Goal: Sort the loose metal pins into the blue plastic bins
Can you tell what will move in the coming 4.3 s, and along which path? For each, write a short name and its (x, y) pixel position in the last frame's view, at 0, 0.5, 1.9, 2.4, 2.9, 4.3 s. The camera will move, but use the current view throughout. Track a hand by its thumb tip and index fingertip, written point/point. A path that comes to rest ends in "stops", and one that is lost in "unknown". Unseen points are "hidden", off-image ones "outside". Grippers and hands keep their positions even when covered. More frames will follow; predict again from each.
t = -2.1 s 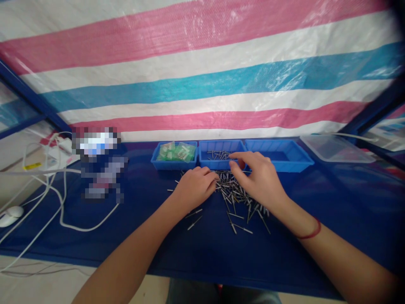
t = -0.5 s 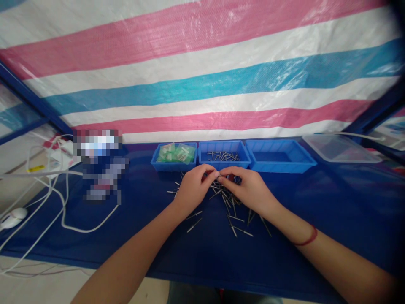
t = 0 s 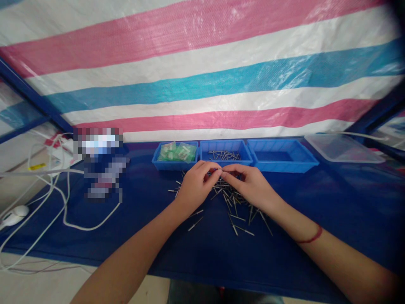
pile of metal pins: (232, 196) (232, 196) (225, 192) (219, 191) (218, 197) (218, 197)
left hand: (220, 173)/(222, 173) (218, 173)/(220, 172) (209, 218)/(196, 184) (232, 211)/(208, 172) (225, 176)/(223, 173) (208, 173)/(215, 171)
right hand: (222, 174)/(220, 176) (225, 167)/(226, 172) (239, 215)/(236, 217) (229, 185)/(232, 189) (224, 177)/(223, 181) (225, 181)/(221, 185)

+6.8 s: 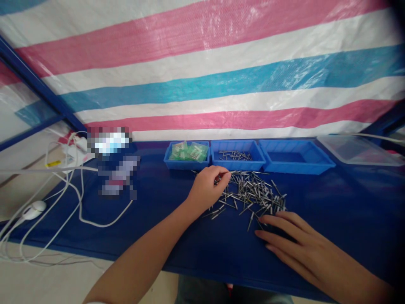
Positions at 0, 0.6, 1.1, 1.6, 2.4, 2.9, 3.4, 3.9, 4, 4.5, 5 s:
small green plastic packet: hidden hidden hidden hidden hidden (169, 152) (165, 157) (156, 149) (157, 143) hidden hidden
left hand: (231, 175)/(231, 178) (232, 200)/(233, 198) (242, 178)/(239, 176) (241, 182)/(240, 181) (221, 167)/(222, 156) (205, 163)/(207, 161) (202, 162)/(203, 157) (158, 148)/(154, 145) (158, 142)/(154, 138) (185, 144)/(184, 139) (189, 218)/(194, 217)
right hand: (275, 247)/(256, 233) (243, 212)/(232, 215) (244, 172)/(243, 177) (245, 182)/(240, 186) (243, 158)/(240, 152) (245, 164)/(235, 161) (246, 170)/(236, 165) (242, 173)/(235, 161) (242, 174)/(234, 161) (242, 174)/(236, 165) (236, 231)/(232, 233)

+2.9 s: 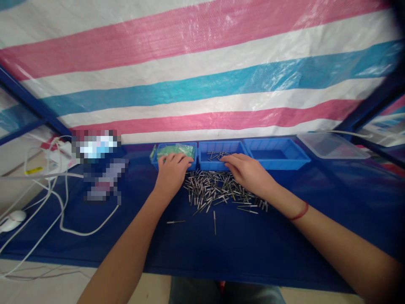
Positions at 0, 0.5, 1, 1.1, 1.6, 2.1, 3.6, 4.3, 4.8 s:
small green plastic packet: (154, 155) (150, 160) (142, 152) (143, 146) hidden hidden hidden hidden hidden
pile of metal pins: (221, 191) (221, 191) (221, 191) (221, 191) (221, 191) (221, 191) (227, 185) (226, 194) (226, 194)
left hand: (190, 165)/(193, 162) (187, 163)/(188, 159) (145, 151)/(141, 148) (144, 145)/(141, 142) (170, 147)/(170, 141) (175, 220)/(180, 218) (233, 209)/(237, 200) (225, 188)/(224, 185) (219, 185)/(222, 183)
right hand: (228, 164)/(219, 161) (228, 169)/(220, 165) (225, 173)/(218, 161) (224, 173)/(218, 161) (224, 174)/(218, 165) (219, 230)/(216, 231) (239, 200)/(240, 203) (233, 180)/(229, 178) (227, 185)/(223, 187)

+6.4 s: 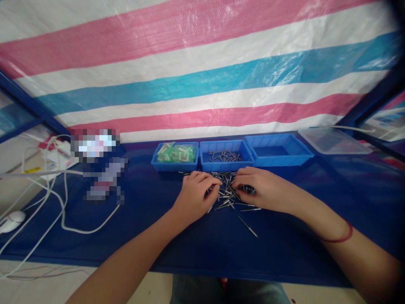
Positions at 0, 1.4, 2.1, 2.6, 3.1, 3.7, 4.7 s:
left hand: (217, 187)/(222, 187) (219, 190)/(223, 190) (221, 192)/(224, 192) (227, 196)/(226, 188) (224, 192)/(223, 193) (226, 194)/(222, 197) (224, 188)/(221, 190)
right hand: (241, 191)/(236, 195) (245, 185)/(237, 189) (237, 192)/(235, 196) (233, 187)/(230, 189) (225, 188)/(220, 184) (224, 186)/(221, 189) (224, 185)/(222, 186)

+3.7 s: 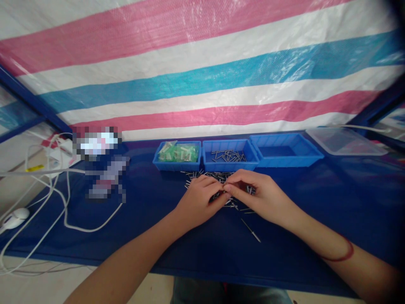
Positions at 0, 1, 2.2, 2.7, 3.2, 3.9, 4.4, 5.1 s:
left hand: (230, 196)/(225, 199) (228, 190)/(225, 192) (215, 181)/(218, 183) (215, 185)/(218, 187) (218, 186)/(221, 184) (223, 187)/(223, 185) (223, 187)/(222, 186) (222, 185)/(227, 178)
right hand: (228, 187)/(225, 190) (228, 186)/(225, 187) (244, 155)/(245, 156) (237, 192)/(236, 195) (238, 191)/(236, 194) (232, 185)/(228, 187) (230, 185)/(225, 184) (238, 166)/(238, 166)

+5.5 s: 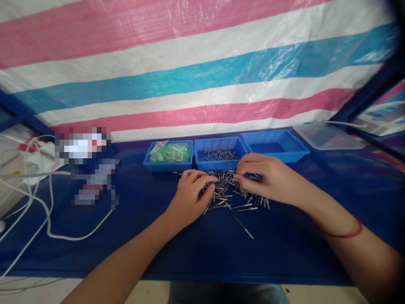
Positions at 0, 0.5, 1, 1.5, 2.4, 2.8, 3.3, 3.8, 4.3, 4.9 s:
pile of metal pins: (228, 189) (228, 189) (228, 189) (228, 189) (228, 189) (228, 189) (228, 189) (209, 182) (212, 182) (222, 193)
left hand: (214, 187)/(219, 182) (214, 188)/(219, 185) (220, 189)/(218, 189) (211, 182)/(213, 181) (211, 182)/(214, 175) (239, 223)/(240, 218) (246, 230)/(244, 232) (233, 210)/(230, 209) (228, 206)/(227, 206) (219, 190)/(217, 186)
right hand: (236, 177)/(237, 182) (230, 188)/(231, 191) (219, 175)/(222, 185) (214, 179)/(217, 191) (234, 155)/(232, 155) (238, 179)/(234, 184) (226, 193)/(224, 196) (226, 192)/(227, 197) (227, 189)/(215, 185) (226, 184)/(220, 182)

